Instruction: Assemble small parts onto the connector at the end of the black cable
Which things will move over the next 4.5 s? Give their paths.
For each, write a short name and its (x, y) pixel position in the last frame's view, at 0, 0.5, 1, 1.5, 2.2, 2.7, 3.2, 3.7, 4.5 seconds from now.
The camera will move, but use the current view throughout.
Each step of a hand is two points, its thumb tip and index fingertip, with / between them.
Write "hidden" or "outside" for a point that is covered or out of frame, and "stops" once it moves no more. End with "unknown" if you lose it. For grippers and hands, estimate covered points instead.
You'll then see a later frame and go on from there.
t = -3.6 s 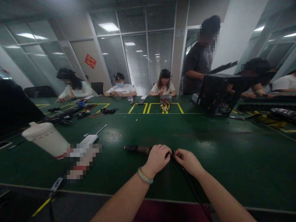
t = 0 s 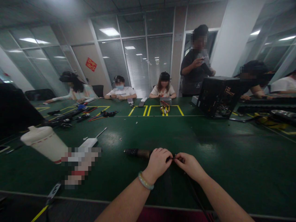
black and brown electric screwdriver: (148, 154) (148, 154) (148, 154) (147, 154) (148, 153) (148, 142) (149, 138) stops
black cable with connector: (174, 157) (175, 157) (174, 156) (175, 157) (173, 155) (170, 140) stops
left hand: (172, 160)/(173, 158) (172, 160)/(172, 158) (171, 159)/(172, 156) (171, 159)/(173, 158) (170, 158)/(171, 156) (167, 142)/(168, 141) (166, 140)/(167, 139) (166, 141)/(167, 140) (167, 142)/(167, 140)
right hand: (176, 160)/(175, 161) (176, 159)/(176, 161) (176, 159)/(176, 160) (176, 159)/(176, 161) (175, 157)/(175, 158) (170, 141)/(171, 142) stops

